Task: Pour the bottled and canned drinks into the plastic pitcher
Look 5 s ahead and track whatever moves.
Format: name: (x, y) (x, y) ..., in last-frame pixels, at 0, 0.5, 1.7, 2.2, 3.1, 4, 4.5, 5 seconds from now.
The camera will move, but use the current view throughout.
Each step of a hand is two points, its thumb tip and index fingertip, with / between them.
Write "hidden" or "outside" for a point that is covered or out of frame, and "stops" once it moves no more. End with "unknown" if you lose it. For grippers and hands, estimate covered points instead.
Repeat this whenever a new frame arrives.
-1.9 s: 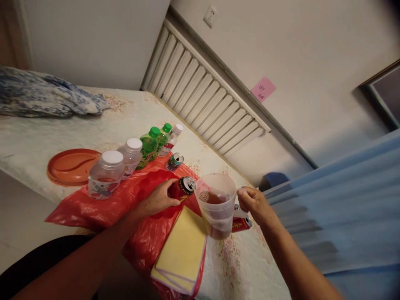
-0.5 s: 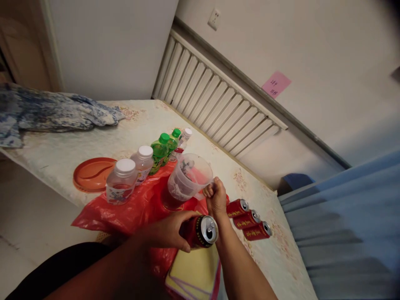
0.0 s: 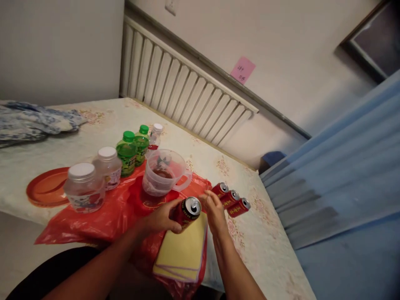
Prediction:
red can with dark top band: (187, 212) (209, 224) (234, 252) (242, 249) (256, 224) (251, 215) stops
left hand: (180, 230)/(191, 204) (211, 242)/(211, 213) (228, 275)/(231, 241) (211, 237)/(209, 223) (194, 225)/(195, 215) stops
right hand: (207, 196)/(204, 191) (215, 242)/(215, 217) (236, 270)/(235, 240) (242, 261)/(242, 239) (254, 225)/(257, 222) (246, 220)/(251, 216) stops

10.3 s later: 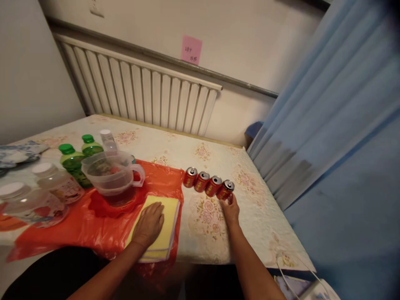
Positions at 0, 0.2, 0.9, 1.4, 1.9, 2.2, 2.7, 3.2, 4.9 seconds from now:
green can: (131, 161) (131, 161) (131, 161) (131, 161) (138, 164) (162, 168) (171, 202) (162, 210) (154, 210)
left hand: (162, 214)/(165, 207) (161, 216)/(164, 208) (156, 214)/(160, 213) (156, 213)/(159, 212) (154, 212)/(159, 209) (153, 207)/(158, 198) (157, 214)/(160, 193) (150, 223)/(159, 199) (139, 225)/(150, 200)
right hand: (222, 199)/(230, 192) (225, 205)/(231, 200) (163, 177)/(164, 173) (126, 164)/(123, 156) (132, 162)/(132, 158) (156, 171)/(154, 157) (165, 207)/(162, 187) (159, 218)/(154, 196) (146, 187)/(152, 177)

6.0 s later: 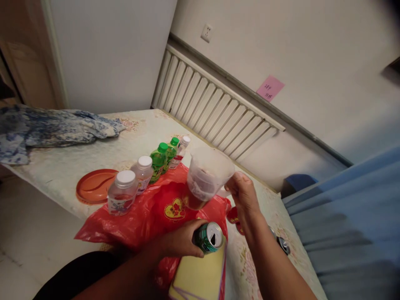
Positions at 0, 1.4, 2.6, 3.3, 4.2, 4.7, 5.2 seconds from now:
clear plastic pitcher: (207, 178) (249, 242) (245, 238) stops
right hand: (234, 173)/(237, 186) (274, 227)/(283, 244) (261, 222)/(270, 235) (258, 219)/(269, 231) stops

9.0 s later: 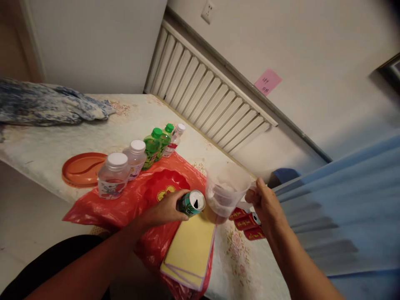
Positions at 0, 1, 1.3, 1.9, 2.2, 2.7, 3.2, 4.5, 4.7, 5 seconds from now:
clear plastic pitcher: (226, 192) (182, 176) (182, 177) (186, 175) stops
green can: (191, 203) (196, 226) (202, 223) (207, 219) (211, 226) (230, 246) (265, 265) (269, 246) stops
left hand: (187, 218)/(194, 195) (189, 248)/(201, 219) (195, 243)/(206, 214) (204, 233)/(211, 211) (210, 238)/(214, 217) (215, 250)/(219, 225) (207, 230)/(207, 223) stops
right hand: (258, 179)/(258, 197) (209, 173)/(208, 185) (219, 178)/(210, 181) (208, 231)/(214, 211) (206, 237)/(213, 217) (230, 258)/(234, 236) (264, 268)/(267, 257) (268, 247)/(272, 242) (265, 249)/(271, 243) (264, 249)/(269, 244)

